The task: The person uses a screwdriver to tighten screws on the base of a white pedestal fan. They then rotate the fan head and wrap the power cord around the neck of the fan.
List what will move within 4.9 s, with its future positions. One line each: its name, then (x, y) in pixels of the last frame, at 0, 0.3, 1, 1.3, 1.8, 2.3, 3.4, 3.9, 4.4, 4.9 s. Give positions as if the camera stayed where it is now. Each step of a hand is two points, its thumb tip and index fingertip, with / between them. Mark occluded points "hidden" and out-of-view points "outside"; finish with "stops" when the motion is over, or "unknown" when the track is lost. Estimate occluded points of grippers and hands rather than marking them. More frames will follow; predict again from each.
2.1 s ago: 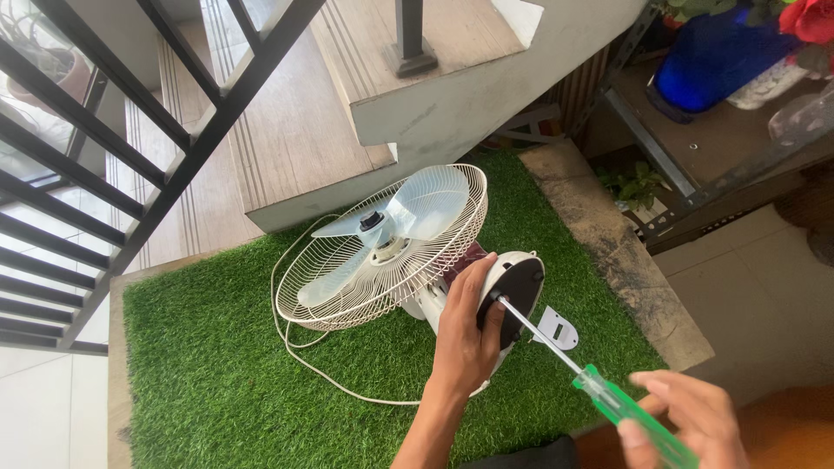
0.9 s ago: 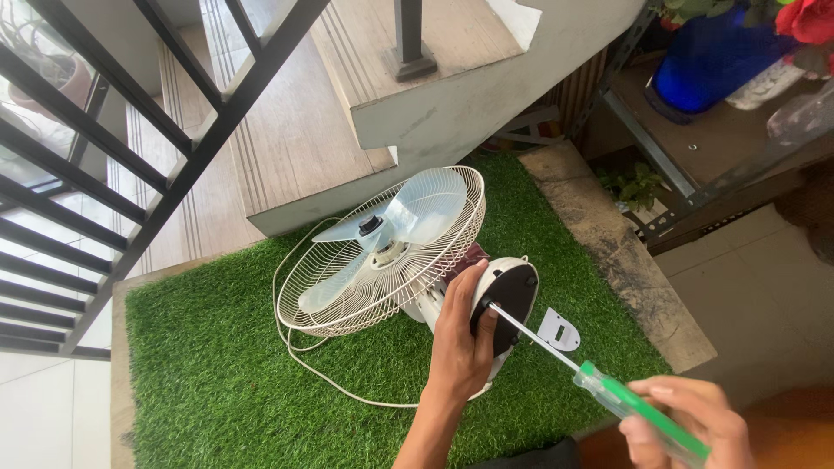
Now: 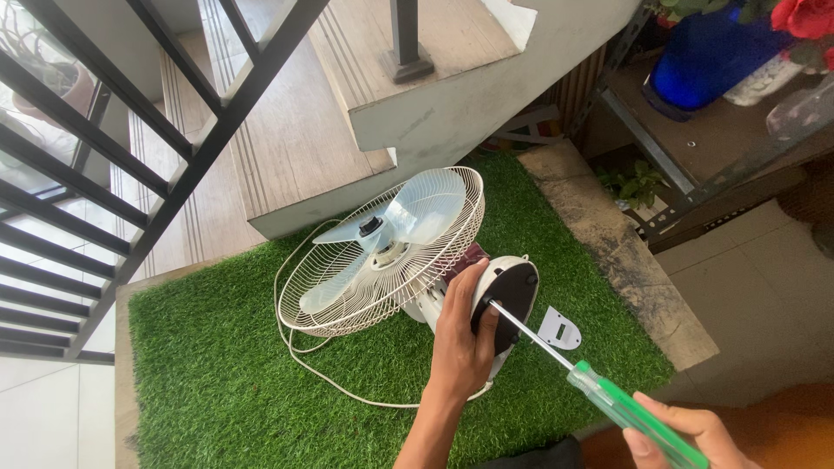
green-handled screwdriver: (599, 390) (605, 388) (612, 388) (610, 393) (609, 385) (621, 389) (638, 394) (623, 402) (622, 393) (665, 372)
left hand: (495, 303)/(483, 261) (496, 307)/(484, 263) (498, 309)/(485, 265) (499, 309)/(485, 266) (505, 298)/(493, 254) (515, 303)/(496, 254) (512, 308)/(493, 261) (510, 306)/(490, 256) (511, 310)/(491, 261) (496, 312)/(473, 265)
right hand: (629, 441)/(640, 402) (633, 425)/(655, 408) (664, 421)/(667, 407) (650, 434)/(650, 409) (634, 419)/(661, 395) (644, 435)/(650, 379) (683, 428)/(688, 402) (644, 440)/(652, 402) (647, 429)/(650, 406) (691, 409)/(677, 379)

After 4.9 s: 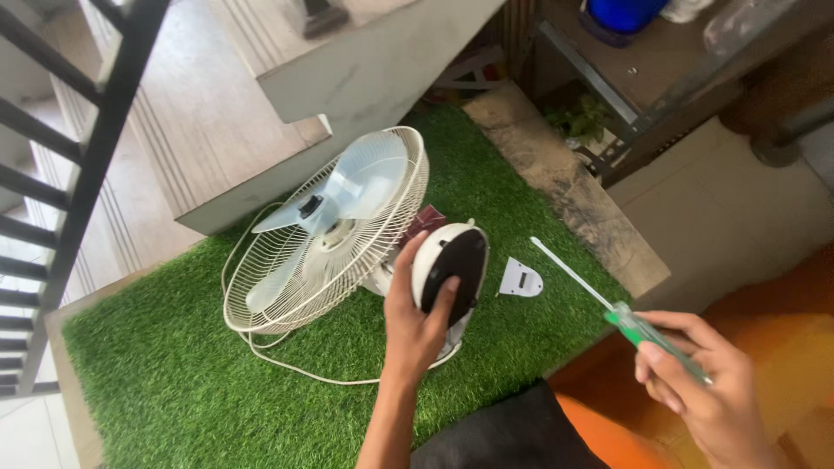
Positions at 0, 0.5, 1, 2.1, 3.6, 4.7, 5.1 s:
white electric fan: (365, 250) (376, 262) stops
green-handled screwdriver: (623, 317) (548, 290) (536, 283) (534, 284) (526, 280) (529, 296) (544, 300)
left hand: (455, 283)/(426, 239) (447, 317)/(408, 275) (446, 324)/(403, 282) stops
right hand: (648, 349)/(635, 321) (557, 306)/(555, 292) (548, 296)/(544, 284) (544, 296)/(542, 285) (540, 296)/(535, 276) (550, 316)/(542, 298) (572, 322)/(557, 301)

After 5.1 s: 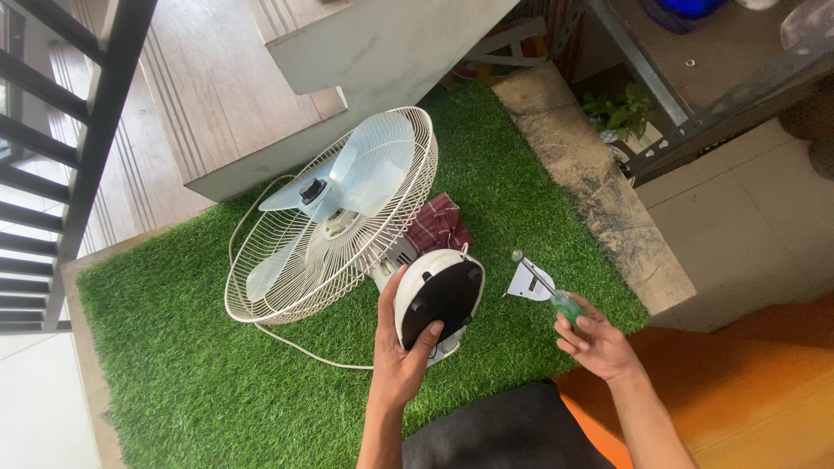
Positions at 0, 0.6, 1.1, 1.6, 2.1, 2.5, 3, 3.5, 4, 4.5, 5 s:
white electric fan: (366, 244) (365, 246) (360, 257) (358, 256) (377, 252) (388, 248) (398, 244) (401, 242) stops
green-handled screwdriver: (553, 293) (534, 386) (519, 392) (523, 390) (538, 384) (541, 382) (542, 376) (548, 391) (556, 382) stops
left hand: (443, 322)/(403, 270) (428, 332)/(412, 262) (426, 326)/(411, 262) (436, 315)/(421, 235) (482, 274)/(467, 205) (487, 259)/(467, 201) (500, 253)/(481, 197) (503, 252)/(482, 199) stops
right hand: (579, 319)/(566, 296) (575, 416)/(557, 382) (552, 420)/(538, 388) (553, 423)/(544, 387) (569, 422)/(559, 385) (571, 418)/(561, 380) (573, 413)/(562, 376) (565, 430)/(572, 392) (573, 422)/(597, 384) (578, 419)/(598, 403) (579, 423)/(593, 396)

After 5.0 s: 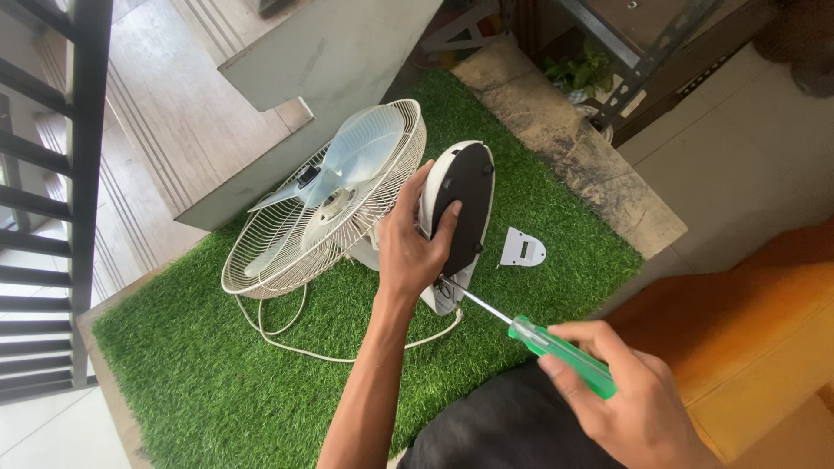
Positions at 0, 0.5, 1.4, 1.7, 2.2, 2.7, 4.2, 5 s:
white electric fan: (365, 218) (362, 221) (352, 223) (352, 225) (349, 226) (329, 230) (342, 222) (342, 221)
green-handled screwdriver: (528, 335) (529, 332) (519, 340) (525, 332) (527, 331) (510, 335) (527, 329) (525, 330)
left hand: (458, 209)/(431, 164) (462, 210)/(435, 164) (453, 240)/(426, 168) (455, 239)/(426, 169) (454, 238)/(428, 170) (390, 282)/(384, 217) (439, 275)/(406, 236) (438, 274)/(406, 236)
right hand: (552, 364)/(565, 338) (553, 367)/(564, 338) (540, 378)/(557, 329) (550, 367)/(561, 337) (549, 361)/(555, 345) (534, 364)/(539, 331) (552, 357)/(566, 342) (548, 358)/(559, 342)

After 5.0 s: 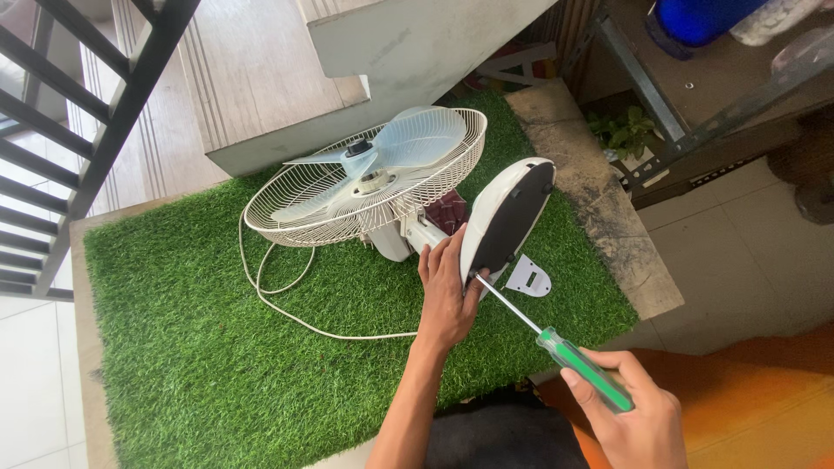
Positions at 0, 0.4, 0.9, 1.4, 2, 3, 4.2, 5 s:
right hand: (574, 374)/(583, 363) (571, 373)/(581, 355) (567, 372)/(576, 362) (570, 372)/(573, 365) (583, 364)/(565, 371) (570, 351)/(538, 354) (559, 368)/(551, 357) (576, 367)/(570, 367)

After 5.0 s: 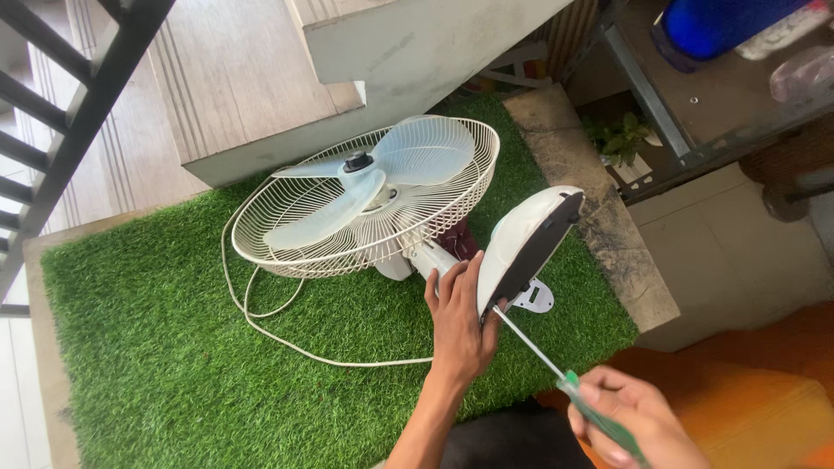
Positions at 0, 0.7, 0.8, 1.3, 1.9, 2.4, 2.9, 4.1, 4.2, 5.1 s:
white electric fan: (409, 223) (402, 217) (403, 216) (402, 216) (398, 216) (407, 218) (427, 220) (433, 236) (431, 238) (425, 238)
green-handled screwdriver: (569, 384) (585, 399) (586, 401) (582, 396) (575, 395) (555, 407) (597, 393) (525, 268) (527, 271) (524, 314)
small white plastic cover plate: (534, 296) (534, 296) (534, 296) (534, 296) (534, 296) (534, 296) (534, 296) (523, 301) (527, 305) (490, 340)
left hand: (497, 306)/(475, 255) (502, 310)/(478, 259) (505, 312)/(480, 260) (506, 309)/(478, 259) (502, 309)/(476, 260) (494, 303)/(471, 257) (507, 308)/(478, 255) (487, 314)/(450, 291) (483, 314)/(445, 291) (487, 294)/(453, 268)
right hand: (586, 397)/(578, 394) (610, 397)/(579, 411) (606, 399)/(581, 413) (586, 410)/(572, 409) (573, 413)/(558, 418) (567, 414)/(544, 435) (583, 405)/(583, 412) (522, 295)/(529, 281) (527, 298)/(529, 295) (502, 328)/(503, 328)

